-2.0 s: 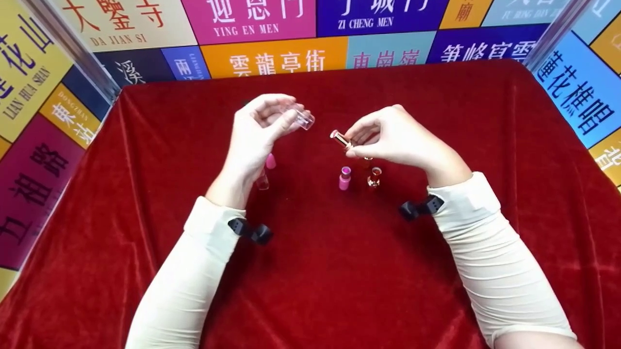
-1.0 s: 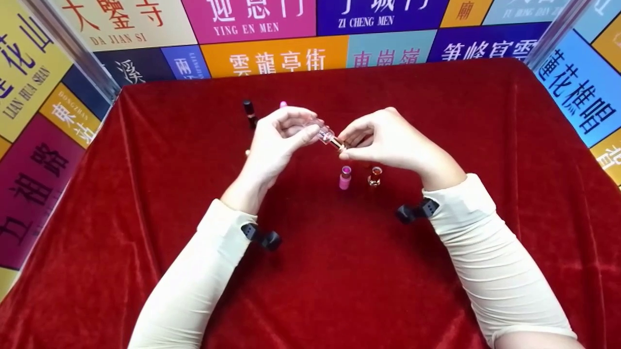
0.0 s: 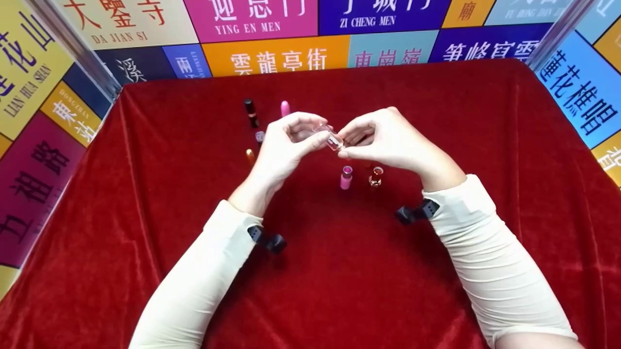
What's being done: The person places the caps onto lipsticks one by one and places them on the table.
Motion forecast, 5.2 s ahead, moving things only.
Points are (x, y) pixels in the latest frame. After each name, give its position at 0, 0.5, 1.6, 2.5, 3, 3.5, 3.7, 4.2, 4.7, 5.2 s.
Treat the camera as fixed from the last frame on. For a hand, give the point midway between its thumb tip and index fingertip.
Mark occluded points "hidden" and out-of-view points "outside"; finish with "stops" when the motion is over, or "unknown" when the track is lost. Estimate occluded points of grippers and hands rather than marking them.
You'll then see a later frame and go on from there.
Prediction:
clear lipstick cap: (331, 140) (331, 140) (330, 137) (328, 135) (326, 132) (308, 111) (309, 103) (307, 101) (315, 108) (316, 110)
red and gold lipstick: (340, 145) (340, 146) (339, 144) (335, 141) (333, 139) (314, 119) (312, 110) (309, 109) (316, 115) (315, 117)
left hand: (334, 126) (336, 126) (336, 122) (332, 122) (330, 119) (314, 96) (318, 90) (318, 88) (322, 98) (320, 101)
right hand: (343, 144) (342, 144) (340, 139) (337, 136) (338, 133) (370, 143) (389, 166) (376, 180) stops

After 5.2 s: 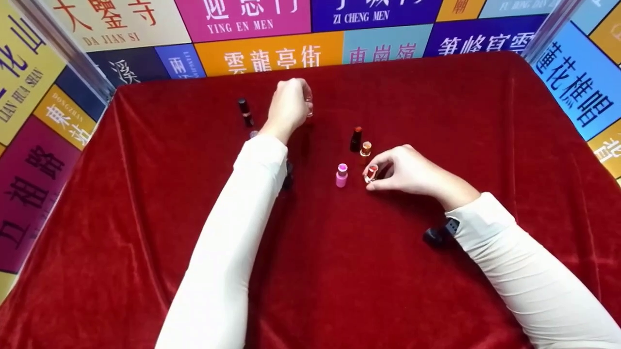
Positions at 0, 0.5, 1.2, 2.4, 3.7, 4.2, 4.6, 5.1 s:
clear lipstick cap: (257, 178) (257, 178) (257, 178) (259, 180) (259, 180) (268, 145) (280, 116) (288, 125)
red and gold lipstick: (370, 175) (370, 176) (370, 176) (372, 176) (347, 142) (345, 137) (341, 138) (338, 140)
left hand: (314, 99) (309, 90) (271, 147) (271, 173) (272, 174) (278, 135) (283, 103) (293, 114)
right hand: (374, 179) (374, 179) (373, 179) (375, 180) (353, 143) (351, 138) (348, 139) (345, 140)

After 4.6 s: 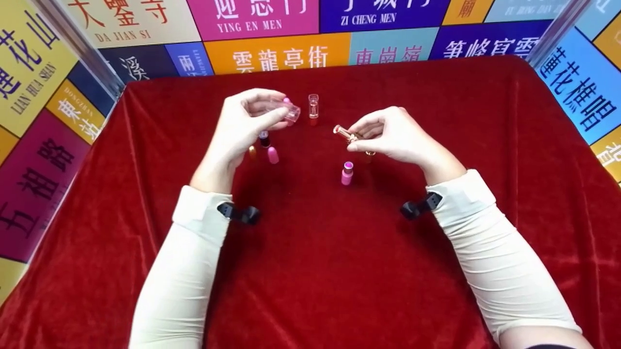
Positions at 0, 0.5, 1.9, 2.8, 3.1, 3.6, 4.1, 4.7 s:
clear lipstick cap: (289, 112) (297, 122) (316, 133) (325, 141) stops
red and gold lipstick: (348, 136) (346, 137) (340, 143) (337, 147) stops
left hand: (293, 100) (301, 111) (321, 125) (327, 132) (330, 134) stops
right hand: (354, 137) (352, 139) (345, 145) (341, 149) stops

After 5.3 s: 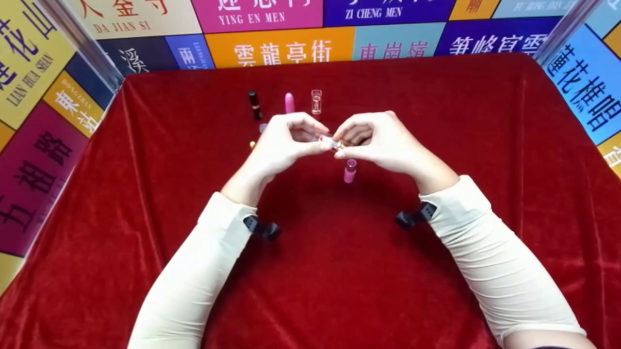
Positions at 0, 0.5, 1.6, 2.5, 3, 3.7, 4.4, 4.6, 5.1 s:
clear lipstick cap: (328, 142) (328, 140) (334, 117) (341, 107) (356, 86) (365, 85) (355, 99) stops
red and gold lipstick: (338, 145) (337, 145) (345, 126) (351, 117) (361, 97) (364, 95) (353, 109) stops
left hand: (337, 135) (337, 134) (261, 130) (264, 142) stops
right hand: (341, 144) (341, 144) (350, 124) (354, 115) (364, 97) (368, 93) (359, 108) stops

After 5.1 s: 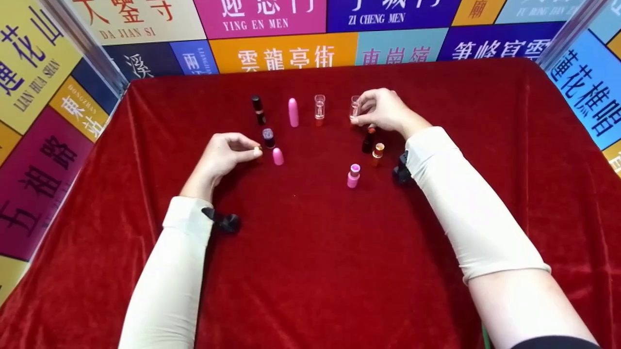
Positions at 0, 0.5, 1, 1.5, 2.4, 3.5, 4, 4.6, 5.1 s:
gold lipstick cap: (258, 151) (258, 152) (258, 152) (258, 152) (251, 138) (268, 110) (289, 115) (300, 121) (320, 134)
gold lipstick: (377, 154) (377, 154) (377, 154) (377, 154) (377, 155) (388, 147) (362, 150) (355, 157) (353, 156)
left hand: (267, 146) (267, 145) (267, 146) (267, 145) (256, 125) (271, 97) (290, 101) (300, 108) (323, 122)
right hand: (359, 114) (381, 99) (386, 120) (381, 155) (380, 157) (391, 147) (366, 155) (360, 162) (360, 161)

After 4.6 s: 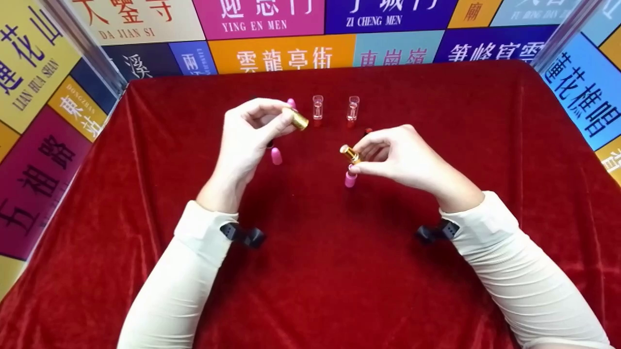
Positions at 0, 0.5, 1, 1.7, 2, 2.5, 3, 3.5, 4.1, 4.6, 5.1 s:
gold lipstick cap: (298, 120) (319, 132) (329, 141) (333, 145) (335, 148) (339, 152) (341, 152) (340, 152) (341, 152) (340, 147) (345, 141)
left hand: (298, 108) (322, 121) (331, 129) (335, 133) (338, 135) (342, 139) (344, 141) (345, 142) (345, 144) (302, 122) (283, 142)

